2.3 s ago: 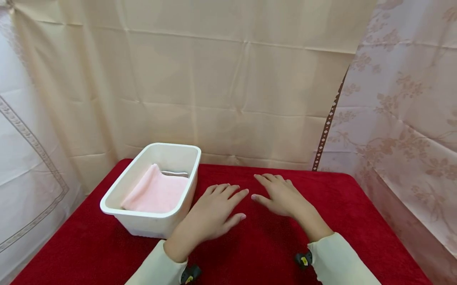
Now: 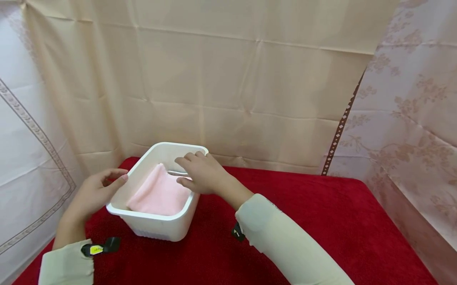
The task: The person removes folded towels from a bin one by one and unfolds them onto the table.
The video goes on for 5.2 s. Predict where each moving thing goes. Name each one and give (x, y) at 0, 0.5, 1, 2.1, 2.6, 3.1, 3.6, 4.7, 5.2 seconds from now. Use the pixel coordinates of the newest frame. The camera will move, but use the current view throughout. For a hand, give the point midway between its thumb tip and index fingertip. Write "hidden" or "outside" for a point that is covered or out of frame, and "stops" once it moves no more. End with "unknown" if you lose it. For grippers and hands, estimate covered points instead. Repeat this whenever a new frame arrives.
right hand: (178, 171) (167, 175) (158, 182) (149, 194) (153, 197) (155, 196) (160, 193) (154, 188) (155, 175)

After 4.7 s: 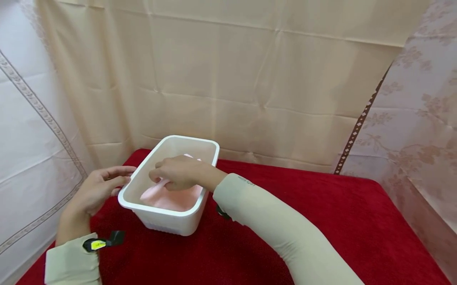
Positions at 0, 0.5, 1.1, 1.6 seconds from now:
pink towel: (174, 192) (172, 185) (169, 168) (179, 147)
right hand: (166, 183) (167, 170) (167, 147) (180, 124)

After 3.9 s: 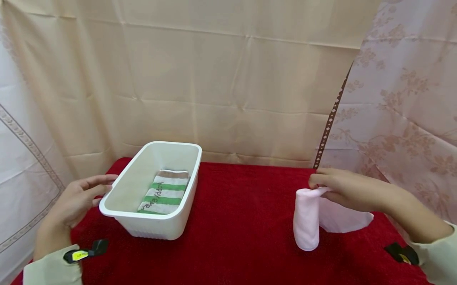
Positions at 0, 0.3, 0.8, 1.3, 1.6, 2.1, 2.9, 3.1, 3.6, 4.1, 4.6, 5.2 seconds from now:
pink towel: (321, 214) (319, 217) (298, 213) (288, 212) (284, 212) (283, 213) (284, 212) (284, 212) (284, 212) (286, 211) (290, 210) (289, 210)
left hand: (117, 183) (117, 183) (117, 183) (118, 184) (118, 183) (118, 183) (130, 165) (148, 161) (213, 168) (258, 190) (265, 195) (264, 200)
right hand: (318, 197) (313, 199) (293, 188) (277, 191) (272, 193) (271, 194) (270, 194) (270, 194) (270, 194) (272, 191) (282, 187) (300, 185)

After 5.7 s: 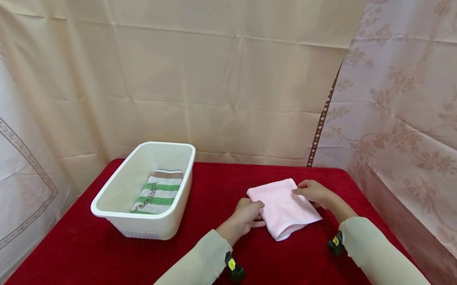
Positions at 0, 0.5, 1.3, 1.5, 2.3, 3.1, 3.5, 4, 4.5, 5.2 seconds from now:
pink towel: (283, 208) (284, 208) (294, 202) (300, 202) (301, 210) (303, 210) (302, 211) (307, 211) (304, 222) (303, 222)
left hand: (262, 205) (267, 204) (271, 199) (276, 199) (277, 208) (279, 210) (278, 210) (282, 209) (280, 224) (280, 226)
right hand: (296, 191) (296, 196) (307, 191) (313, 191) (322, 206) (320, 208) (318, 208) (321, 203) (325, 218) (326, 212)

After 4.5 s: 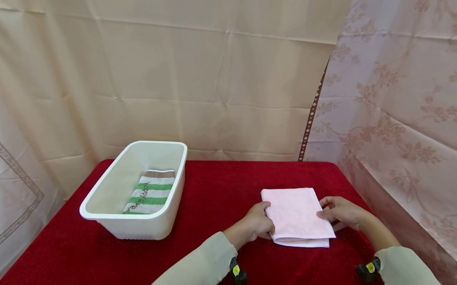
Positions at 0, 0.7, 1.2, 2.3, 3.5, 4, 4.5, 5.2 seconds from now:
left hand: (274, 218) (274, 220) (274, 220) (275, 219) (275, 218) (275, 218) (272, 214) (293, 193)
right hand: (317, 211) (317, 205) (315, 205) (316, 205) (317, 207) (321, 214) (322, 223) (321, 224)

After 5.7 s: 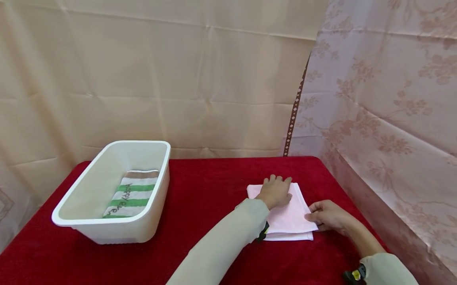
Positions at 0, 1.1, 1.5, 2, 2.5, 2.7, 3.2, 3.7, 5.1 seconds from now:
pink towel: (282, 210) (282, 210) (282, 211) (282, 211) (281, 211) (282, 212) (281, 214) (275, 214) (274, 215)
left hand: (291, 187) (299, 189) (298, 191) (291, 195) (282, 199) (277, 199) (258, 198) (239, 199) (239, 213)

